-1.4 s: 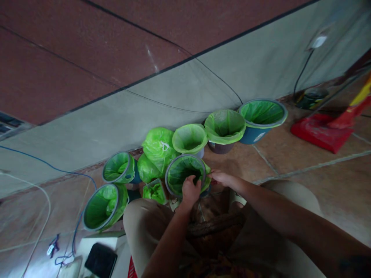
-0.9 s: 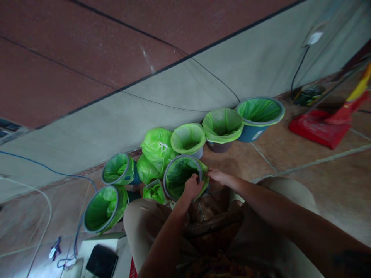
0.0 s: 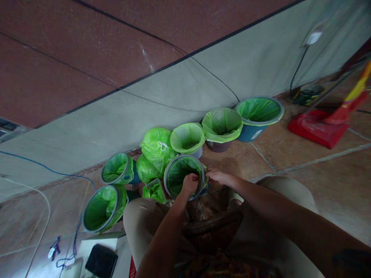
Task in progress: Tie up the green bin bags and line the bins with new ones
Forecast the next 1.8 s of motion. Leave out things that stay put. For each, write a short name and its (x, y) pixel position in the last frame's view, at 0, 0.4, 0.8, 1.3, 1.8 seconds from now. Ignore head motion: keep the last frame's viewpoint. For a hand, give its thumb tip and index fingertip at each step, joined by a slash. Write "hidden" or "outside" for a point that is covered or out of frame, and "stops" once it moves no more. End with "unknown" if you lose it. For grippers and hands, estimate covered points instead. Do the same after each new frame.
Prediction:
left hand: (195, 183)/(199, 179) (194, 185)/(198, 184) (195, 184)/(196, 180) (198, 194)/(199, 185) (200, 192)/(199, 182)

